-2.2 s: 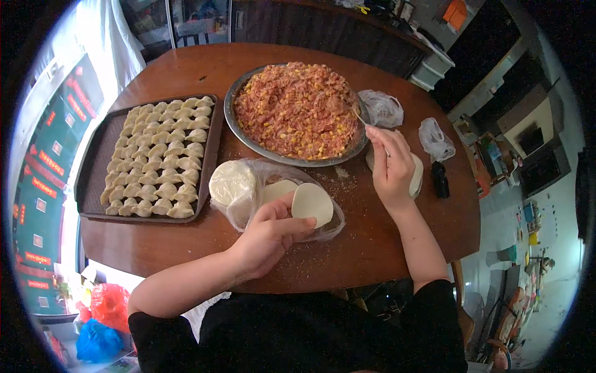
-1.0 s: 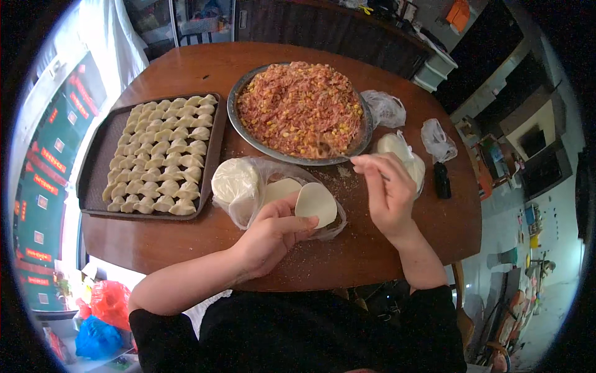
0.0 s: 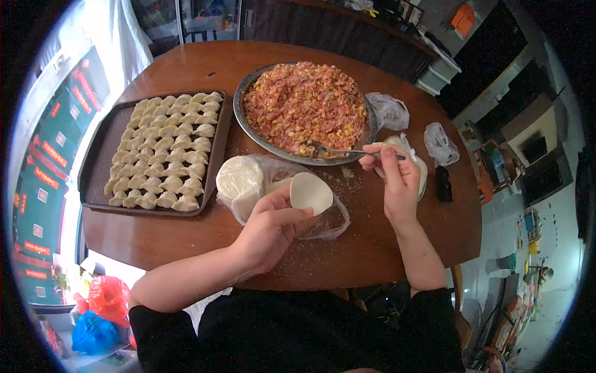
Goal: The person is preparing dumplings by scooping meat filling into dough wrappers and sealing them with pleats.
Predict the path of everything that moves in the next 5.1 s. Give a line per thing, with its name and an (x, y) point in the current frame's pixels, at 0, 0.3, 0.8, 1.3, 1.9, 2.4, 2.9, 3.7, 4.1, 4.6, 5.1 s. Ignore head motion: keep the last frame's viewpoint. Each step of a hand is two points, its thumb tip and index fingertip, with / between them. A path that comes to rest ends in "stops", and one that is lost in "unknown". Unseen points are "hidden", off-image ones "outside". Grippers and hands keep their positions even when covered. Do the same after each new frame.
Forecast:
metal spoon: (352, 151) (357, 155) (364, 144) (353, 150) (355, 154) (359, 154) (369, 178) (351, 133) stops
dumpling wrapper: (311, 193) (309, 191) (303, 186) (301, 182) (302, 181) (302, 180) (303, 183) (316, 201) (318, 212) (322, 200) (322, 208)
left hand: (311, 211)/(322, 188) (309, 207)/(319, 183) (304, 205)/(311, 177) (302, 201)/(311, 173) (302, 198)/(310, 170) (302, 197)/(311, 168) (302, 192)/(312, 174) (312, 197)/(327, 193) (320, 213)/(333, 207) (317, 208)/(331, 195) (322, 211)/(333, 198)
right hand: (387, 149)/(367, 151) (391, 150)/(373, 150) (409, 149)/(391, 144) (393, 144)/(374, 145) (393, 152)/(376, 151) (405, 153)/(387, 154) (418, 195)/(394, 192) (385, 160)/(398, 150) (333, 220)/(337, 207) (347, 196)/(337, 195) (345, 194)/(338, 183)

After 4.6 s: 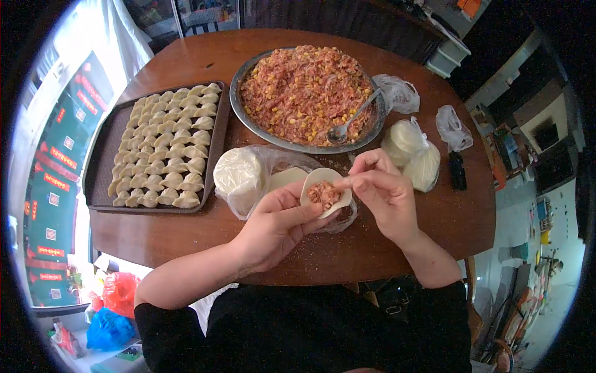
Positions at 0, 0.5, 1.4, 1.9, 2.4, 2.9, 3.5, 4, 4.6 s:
dumpling wrapper: (325, 192) (325, 200) (331, 201) (332, 205) (333, 204) (331, 202) (326, 200) (320, 203) (324, 215)
left hand: (320, 201)/(335, 186) (325, 204)/(337, 189) (324, 205)/(339, 196) (314, 193)/(333, 198) (314, 193)/(333, 193) (308, 188)/(330, 188) (305, 182)/(325, 186) (306, 186)/(309, 188) (318, 204)/(313, 194)
right hand: (352, 187)/(342, 186) (350, 185)/(342, 173) (339, 193)/(338, 180) (338, 208)/(336, 177) (320, 220)/(329, 182) (322, 217)/(331, 182) (331, 209)/(329, 165) (328, 193)/(326, 186) (326, 195)/(326, 192)

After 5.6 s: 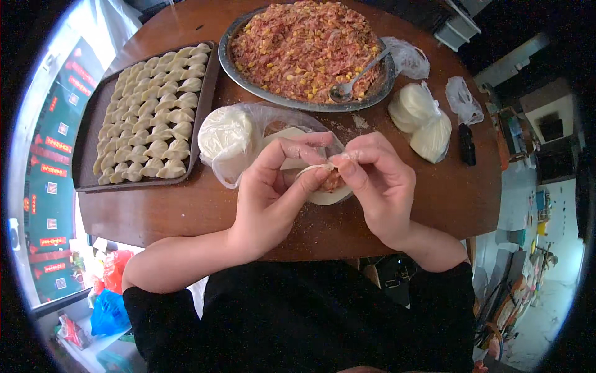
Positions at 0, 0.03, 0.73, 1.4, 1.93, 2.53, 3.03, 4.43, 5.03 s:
left hand: (322, 171)/(319, 163) (322, 171)/(318, 163) (317, 168)/(325, 153) (320, 173)/(320, 153) (312, 162)/(320, 149) (320, 179)/(323, 164) (316, 166)/(323, 152) (315, 164)/(320, 147) (326, 180)/(326, 165)
right hand: (338, 168)/(340, 163) (337, 170)/(339, 164) (333, 171)/(337, 162) (337, 173)/(335, 165) (340, 159)/(339, 152) (335, 185)/(335, 172) (343, 157)/(343, 151) (343, 164)/(344, 153) (336, 194)/(340, 174)

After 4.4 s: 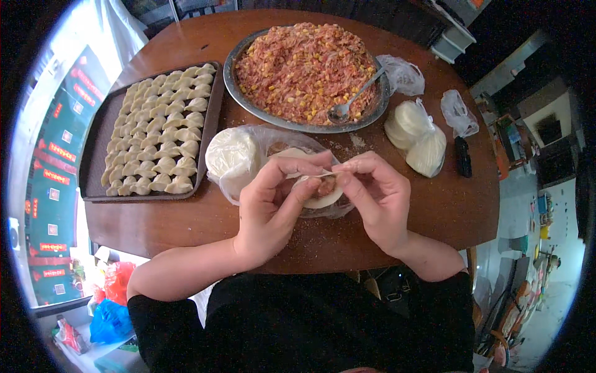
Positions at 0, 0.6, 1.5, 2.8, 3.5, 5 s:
dumpling wrapper: (323, 188) (324, 200) (331, 185) (330, 178) (322, 188) (325, 196)
left hand: (313, 182)/(318, 166) (324, 197)/(323, 183) (319, 184)/(316, 171) (319, 178)/(321, 162) (320, 195)/(315, 186) (323, 189)/(329, 178)
right hand: (339, 182)/(340, 171) (333, 209)/(336, 191) (342, 173)/(340, 166) (345, 171)/(343, 165) (335, 205)/(332, 187) (331, 209)/(332, 203)

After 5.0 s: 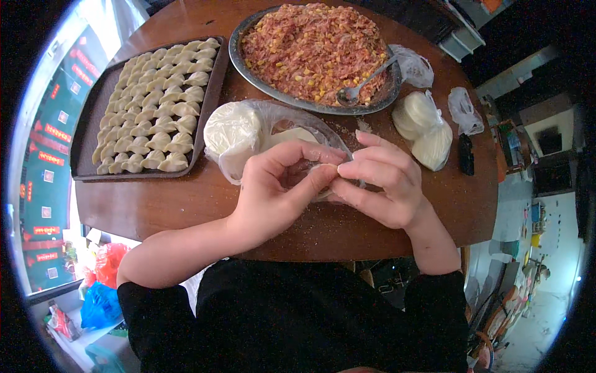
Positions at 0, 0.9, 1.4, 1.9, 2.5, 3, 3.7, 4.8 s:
dumpling wrapper: (332, 181) (339, 177) (337, 161) (337, 164) (333, 158) (334, 163) (335, 164) (343, 174)
left hand: (330, 173)/(337, 162) (334, 187)/(340, 164) (328, 178)/(333, 145) (330, 181)/(338, 166) (316, 164)/(320, 146) (325, 174)/(332, 159) (331, 186)/(336, 171) (331, 196)/(326, 191)
right hand: (337, 194)/(338, 188) (342, 185)/(355, 172) (346, 175)/(355, 147) (346, 176)/(352, 166) (338, 172)/(353, 150) (347, 165)/(352, 157) (344, 177)/(352, 166) (341, 194)/(352, 180)

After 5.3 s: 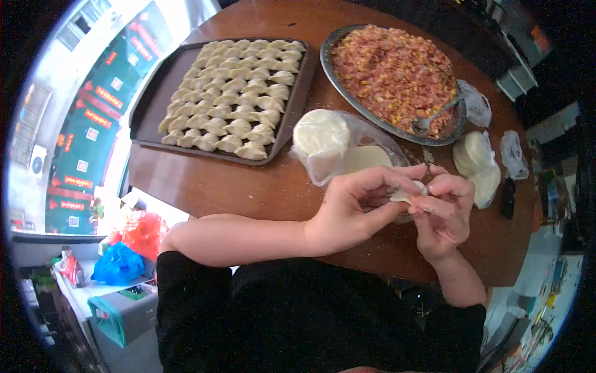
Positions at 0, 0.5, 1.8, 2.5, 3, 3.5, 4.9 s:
dumpling wrapper: (409, 192) (412, 192) (153, 139) (152, 138) (162, 133) stops
left hand: (403, 209)/(416, 189) (384, 211)/(389, 177) (160, 134)/(158, 131) (159, 135)/(157, 130) (169, 92)/(165, 89) (198, 73)/(189, 76) (186, 82)/(183, 79)
right hand: (408, 211)/(418, 196) (443, 198)/(435, 183) (429, 178)/(441, 162) (429, 179)/(441, 163) (432, 178)/(445, 162) (439, 174)/(450, 161) (440, 171)/(449, 161)

